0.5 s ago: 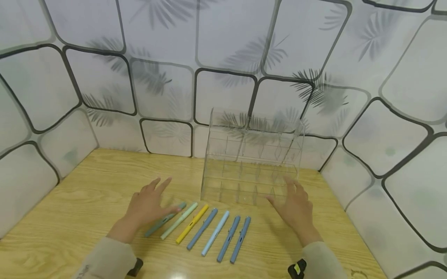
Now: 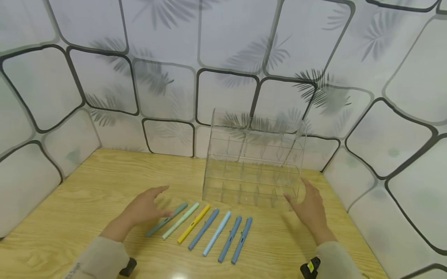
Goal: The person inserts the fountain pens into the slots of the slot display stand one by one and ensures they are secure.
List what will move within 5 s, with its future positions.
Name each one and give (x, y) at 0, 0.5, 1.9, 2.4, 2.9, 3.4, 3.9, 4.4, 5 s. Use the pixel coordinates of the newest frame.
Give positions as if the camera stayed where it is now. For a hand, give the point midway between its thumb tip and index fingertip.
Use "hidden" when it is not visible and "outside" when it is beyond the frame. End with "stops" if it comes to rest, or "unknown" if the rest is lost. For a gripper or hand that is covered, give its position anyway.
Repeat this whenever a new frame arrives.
dark gray-green fountain pen: (167, 219) (167, 219) (170, 216) (166, 212) (170, 206) (179, 203) (189, 181) (209, 160) (229, 136)
left hand: (172, 200) (169, 207) (174, 216) (172, 208) (176, 198) (180, 197) (191, 180) (209, 156) (225, 129)

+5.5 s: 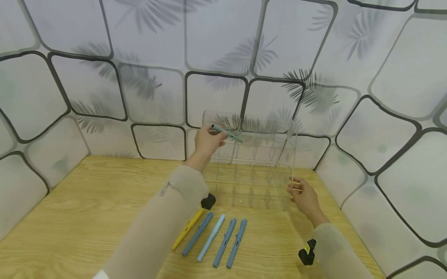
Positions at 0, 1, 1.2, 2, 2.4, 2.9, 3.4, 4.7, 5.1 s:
dark gray-green fountain pen: (226, 133) (234, 141) (236, 142) (239, 144) stops

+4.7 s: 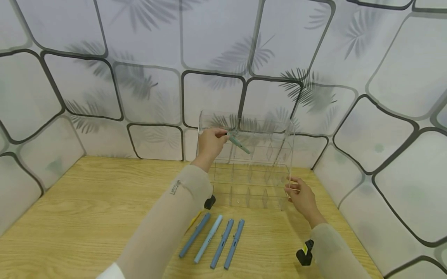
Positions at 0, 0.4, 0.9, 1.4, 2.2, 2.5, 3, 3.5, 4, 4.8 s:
left hand: (228, 134) (228, 134) (226, 130) (217, 131) (185, 178) (178, 195) (177, 216) (179, 220) (177, 219) (175, 210)

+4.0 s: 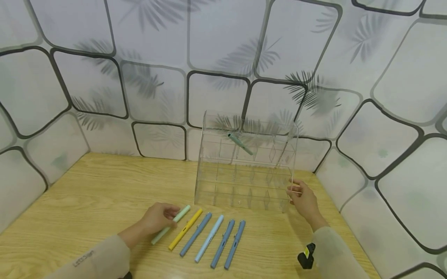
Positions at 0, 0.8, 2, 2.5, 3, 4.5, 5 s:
pale mint green fountain pen: (171, 224) (169, 220) (193, 178) (198, 148) (204, 134) (221, 141) (221, 142)
left hand: (179, 218) (177, 209) (190, 173) (195, 143) (201, 130) (219, 137) (219, 135)

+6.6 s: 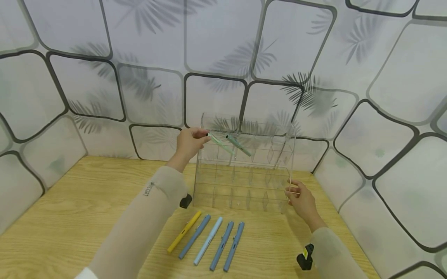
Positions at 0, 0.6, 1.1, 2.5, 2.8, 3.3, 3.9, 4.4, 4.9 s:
yellow fountain pen: (184, 232) (184, 232) (184, 232) (184, 232) (184, 232) (184, 232) (181, 227) (183, 230) (187, 215)
left hand: (209, 135) (201, 130) (187, 144) (187, 217) (191, 221) (191, 225) (188, 218) (189, 222) (189, 204)

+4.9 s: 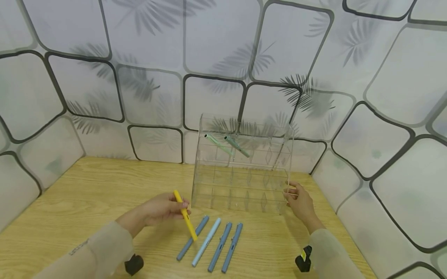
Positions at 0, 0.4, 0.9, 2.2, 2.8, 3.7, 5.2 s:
yellow fountain pen: (186, 215) (188, 194) (187, 159) (195, 138) (200, 141) (202, 141) (204, 143)
left hand: (187, 205) (187, 185) (186, 152) (194, 133) (200, 135) (199, 136) (194, 131)

